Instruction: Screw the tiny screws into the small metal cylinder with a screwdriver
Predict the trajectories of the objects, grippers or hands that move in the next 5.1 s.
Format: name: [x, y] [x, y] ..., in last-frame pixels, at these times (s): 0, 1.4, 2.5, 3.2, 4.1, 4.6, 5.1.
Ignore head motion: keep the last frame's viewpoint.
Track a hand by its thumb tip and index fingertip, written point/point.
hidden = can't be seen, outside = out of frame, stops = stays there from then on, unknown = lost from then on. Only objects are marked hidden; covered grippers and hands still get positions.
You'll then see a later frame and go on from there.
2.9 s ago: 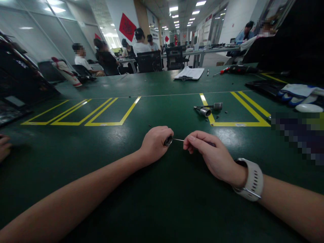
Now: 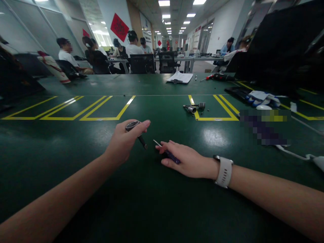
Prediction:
small metal cylinder: [134, 128] [160, 150] [164, 162] [165, 162] [161, 153] [163, 151] [166, 159]
purple-handled screwdriver: [168, 153] [192, 177] [191, 202] [191, 202] [192, 161] [196, 198] [194, 198]
tiny black screw: hidden [168, 177] [168, 177] [168, 177] [169, 177] [168, 169] [168, 159]
left hand: [149, 123]/[146, 130] [162, 156]/[166, 143] [170, 162]/[172, 156] [171, 163]/[173, 157] [165, 155]/[164, 146] [166, 153]/[165, 145] [172, 160]/[172, 152]
right hand: [163, 165]/[158, 157] [177, 176]/[183, 186] [174, 201]/[180, 199] [174, 193]/[177, 197] [181, 159]/[184, 173] [180, 192]/[182, 199] [177, 190]/[180, 191]

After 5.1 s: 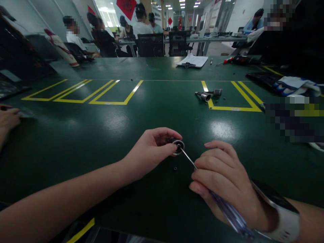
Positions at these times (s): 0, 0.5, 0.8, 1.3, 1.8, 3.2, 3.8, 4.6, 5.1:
small metal cylinder: [177, 146] [175, 148] [174, 146] [170, 133] [173, 129] [178, 150] [178, 151] [179, 153] [179, 154]
purple-handled screwdriver: [213, 194] [209, 199] [215, 193] [206, 153] [201, 196] [212, 197] [211, 197] [211, 202] [211, 203]
left hand: [183, 148]/[184, 139] [181, 149]/[184, 141] [180, 146]/[180, 138] [177, 141]/[174, 126] [178, 134]/[174, 125] [182, 150]/[187, 140] [183, 152]/[189, 141] [180, 153]/[191, 145] [180, 153]/[191, 145]
right hand: [190, 182]/[194, 184] [187, 183]/[192, 186] [194, 185]/[194, 190] [193, 151]/[195, 167] [188, 190]/[189, 198] [192, 184]/[192, 186] [191, 186]/[192, 187] [190, 189]/[192, 190] [190, 186]/[192, 189]

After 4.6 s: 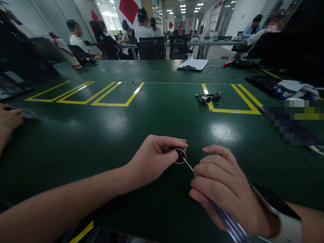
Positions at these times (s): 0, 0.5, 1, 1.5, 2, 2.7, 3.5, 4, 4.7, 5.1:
small metal cylinder: [180, 155] [180, 155] [180, 155] [180, 154] [180, 154] [179, 153] [179, 154] [180, 155] [166, 111] [164, 106]
purple-handled screwdriver: [211, 202] [212, 203] [214, 203] [209, 205] [211, 206] [210, 206] [213, 201] [210, 201] [207, 129] [188, 104]
left hand: [181, 155]/[192, 147] [181, 154]/[192, 147] [182, 154]/[191, 145] [181, 153]/[191, 146] [182, 154]/[190, 148] [182, 152]/[188, 144] [182, 154]/[188, 144] [181, 155]/[189, 147] [169, 119]/[169, 110] [171, 113]/[166, 103]
right hand: [191, 190]/[193, 191] [191, 187]/[193, 190] [195, 186]/[193, 190] [191, 188]/[194, 194] [192, 187]/[193, 194] [194, 187]/[195, 195] [193, 185]/[194, 191] [191, 186]/[193, 191] [191, 129]/[188, 135] [180, 102]/[178, 104]

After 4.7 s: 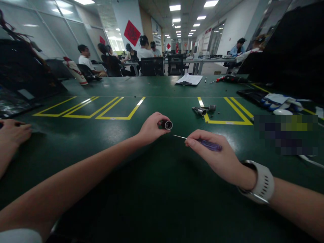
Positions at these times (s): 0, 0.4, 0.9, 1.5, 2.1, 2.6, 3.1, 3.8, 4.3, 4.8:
purple-handled screwdriver: [201, 142] [185, 120] [184, 129] [181, 128] stops
left hand: [169, 132]/[169, 124] [171, 126]/[166, 117] [171, 128]/[166, 128] stops
right hand: [188, 142]/[186, 147] [179, 118]/[177, 119] [177, 128]/[175, 130] [179, 126]/[179, 128] [178, 127]/[178, 129] [176, 128]/[175, 130] [178, 126]/[177, 128] [180, 126]/[178, 128] [176, 128]/[174, 131] [179, 126]/[178, 128]

